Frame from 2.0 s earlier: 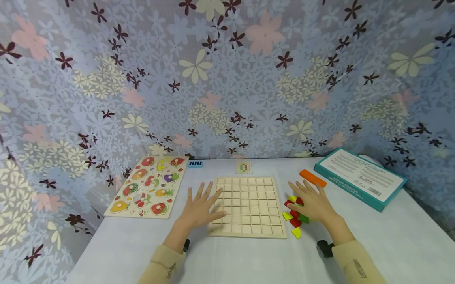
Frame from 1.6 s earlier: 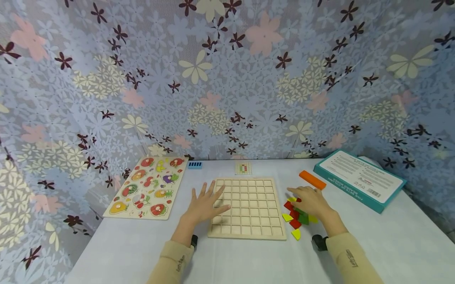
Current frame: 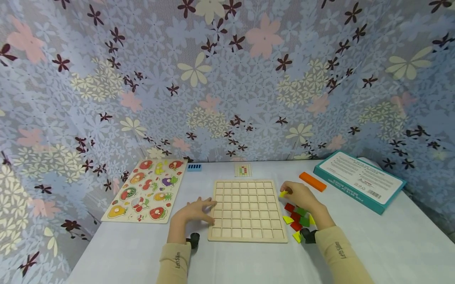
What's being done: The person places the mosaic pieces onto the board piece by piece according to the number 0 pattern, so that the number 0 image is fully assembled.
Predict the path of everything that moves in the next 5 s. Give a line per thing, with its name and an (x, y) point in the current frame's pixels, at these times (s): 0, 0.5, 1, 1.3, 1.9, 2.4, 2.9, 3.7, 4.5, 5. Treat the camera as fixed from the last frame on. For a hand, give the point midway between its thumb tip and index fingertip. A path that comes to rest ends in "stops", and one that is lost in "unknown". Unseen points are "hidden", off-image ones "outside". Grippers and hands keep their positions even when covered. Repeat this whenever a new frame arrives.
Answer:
yellow quarter-circle tile: (284, 193) (269, 190) (260, 188) (255, 185) (243, 185) (238, 188) (236, 190) stops
left hand: (222, 211) (222, 200) (224, 202) (222, 206) (220, 209) unknown
right hand: (287, 194) (273, 189) (264, 187) (259, 184) (248, 183) (243, 185) (241, 187) stops

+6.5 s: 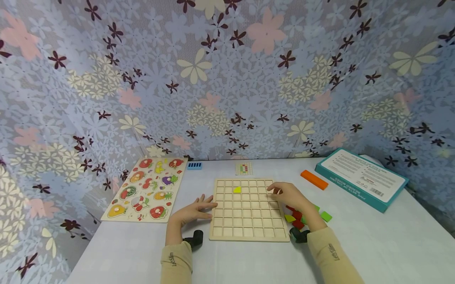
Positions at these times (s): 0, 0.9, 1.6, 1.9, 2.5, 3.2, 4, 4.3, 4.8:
yellow quarter-circle tile: (289, 218) (289, 218) (288, 218) (289, 218) (291, 216) (292, 210) (277, 199) (272, 194) (265, 190)
right hand: (274, 193) (286, 203) (289, 213) (290, 213) (292, 214) (292, 209) (280, 197) (275, 194) (268, 191)

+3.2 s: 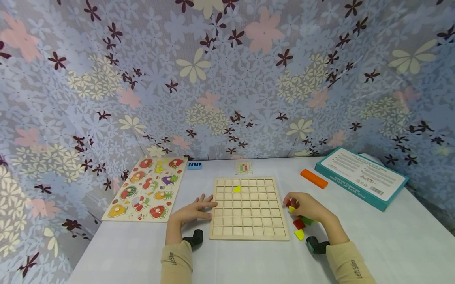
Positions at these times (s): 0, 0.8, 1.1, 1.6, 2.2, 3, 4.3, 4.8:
yellow quarter-circle tile: (291, 209) (276, 198) (271, 193) (264, 189) (257, 188) (254, 188) stops
right hand: (292, 208) (280, 196) (275, 193) (268, 190) (262, 185) stops

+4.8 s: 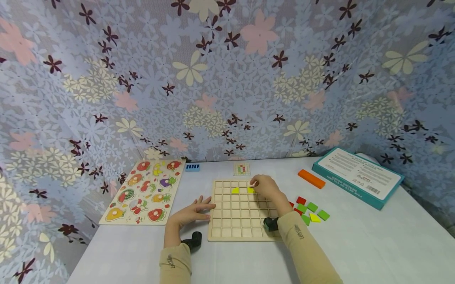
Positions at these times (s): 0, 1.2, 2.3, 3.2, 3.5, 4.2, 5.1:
red square tile: (291, 204) (291, 204) (291, 204) (290, 202) (288, 197) (282, 194) (270, 189)
right hand: (258, 186) (277, 190) (289, 202) (290, 201) (288, 196) (286, 192) (273, 187)

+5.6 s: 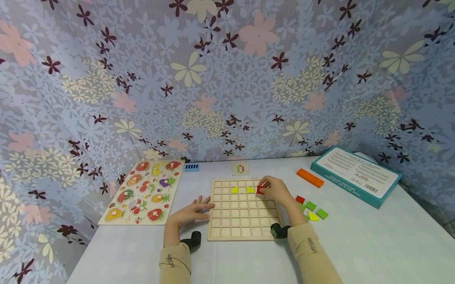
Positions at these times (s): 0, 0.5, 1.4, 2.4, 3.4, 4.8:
red square tile: (260, 189) (257, 188) (251, 185) (242, 188) stops
right hand: (265, 187) (262, 185) (255, 182) (248, 185) (249, 187) (275, 187)

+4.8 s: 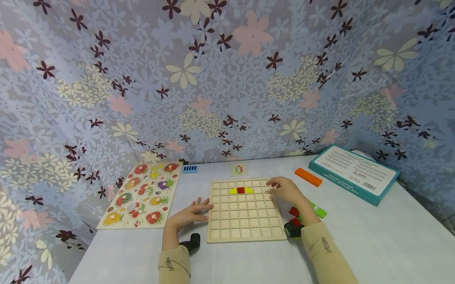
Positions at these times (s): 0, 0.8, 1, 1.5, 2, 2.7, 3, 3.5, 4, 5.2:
red square tile: (298, 199) (298, 199) (298, 199) (298, 198) (298, 197) (291, 193) (287, 193) (279, 192) (270, 192) (254, 192)
right hand: (274, 186) (292, 191) (296, 194) (299, 198) (299, 197) (294, 191) (290, 189) (282, 189) (273, 188) (259, 189)

